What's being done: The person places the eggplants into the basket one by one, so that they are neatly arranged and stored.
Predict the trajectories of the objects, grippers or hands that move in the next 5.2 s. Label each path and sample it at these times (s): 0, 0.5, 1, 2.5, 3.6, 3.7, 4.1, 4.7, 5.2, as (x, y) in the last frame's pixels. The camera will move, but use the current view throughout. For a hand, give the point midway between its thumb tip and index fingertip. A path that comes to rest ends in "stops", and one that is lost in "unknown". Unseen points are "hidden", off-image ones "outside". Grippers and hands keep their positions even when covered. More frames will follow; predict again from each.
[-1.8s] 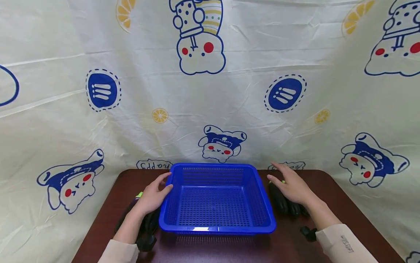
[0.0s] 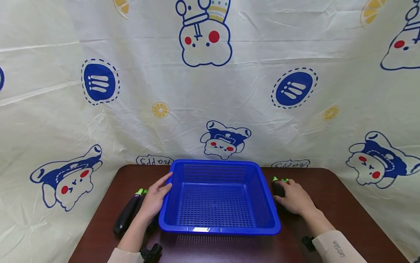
dark purple eggplant with green stem: (280, 193) (279, 193) (281, 192) (281, 184) (277, 179) (276, 178) (270, 177) (262, 179) (255, 183)
right hand: (281, 189) (281, 190) (282, 190) (281, 181) (275, 173) (275, 173) (271, 172) (261, 175) (254, 179)

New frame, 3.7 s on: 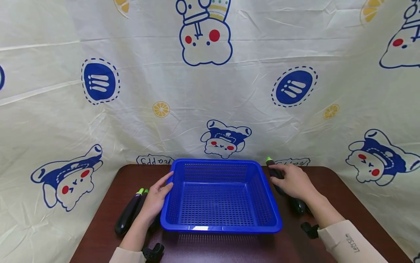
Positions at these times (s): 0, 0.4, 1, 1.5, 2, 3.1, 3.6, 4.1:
dark purple eggplant with green stem: (277, 177) (271, 176) (263, 178) (256, 181) (252, 184) (246, 190) (245, 193) (245, 196)
right hand: (275, 171) (271, 171) (262, 173) (255, 178) (252, 181) (248, 189) (246, 193) (246, 196)

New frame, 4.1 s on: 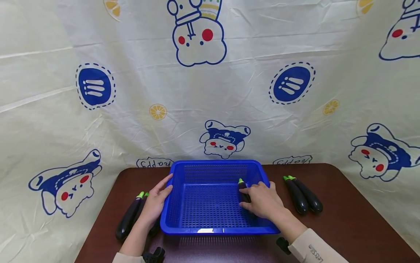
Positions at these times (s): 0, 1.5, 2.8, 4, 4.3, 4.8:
right hand: (247, 196) (248, 197) (248, 192) (261, 178) (265, 176) (275, 174)

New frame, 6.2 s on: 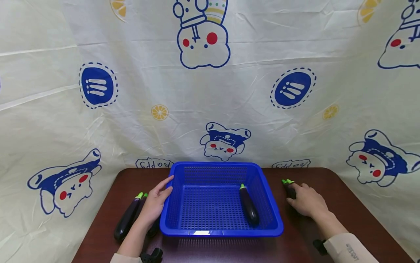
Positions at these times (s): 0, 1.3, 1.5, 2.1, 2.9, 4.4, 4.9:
dark purple eggplant with green stem: (292, 194) (289, 194) (288, 194) (286, 191) (285, 185) (271, 181) (262, 183)
right hand: (296, 191) (292, 194) (291, 193) (288, 191) (286, 186) (270, 181) (261, 186)

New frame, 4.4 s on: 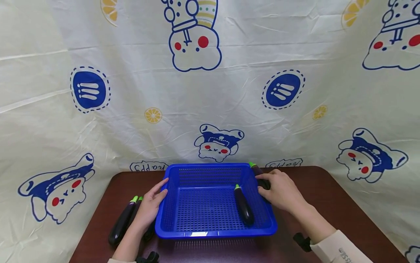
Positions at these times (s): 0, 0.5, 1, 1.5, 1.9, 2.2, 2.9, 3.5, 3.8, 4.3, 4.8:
dark purple eggplant with green stem: (262, 180) (254, 183) (246, 187) (240, 191) (236, 196) (232, 199) (231, 204) stops
right hand: (264, 180) (255, 185) (247, 189) (241, 195) (237, 199) (235, 202) (233, 204) stops

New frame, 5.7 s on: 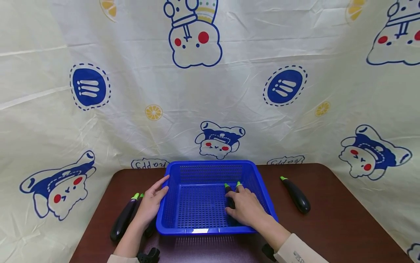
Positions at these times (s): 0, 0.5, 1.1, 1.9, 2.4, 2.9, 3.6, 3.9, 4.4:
right hand: (233, 201) (235, 197) (247, 186) (260, 181) (274, 177) (290, 182) (297, 189) stops

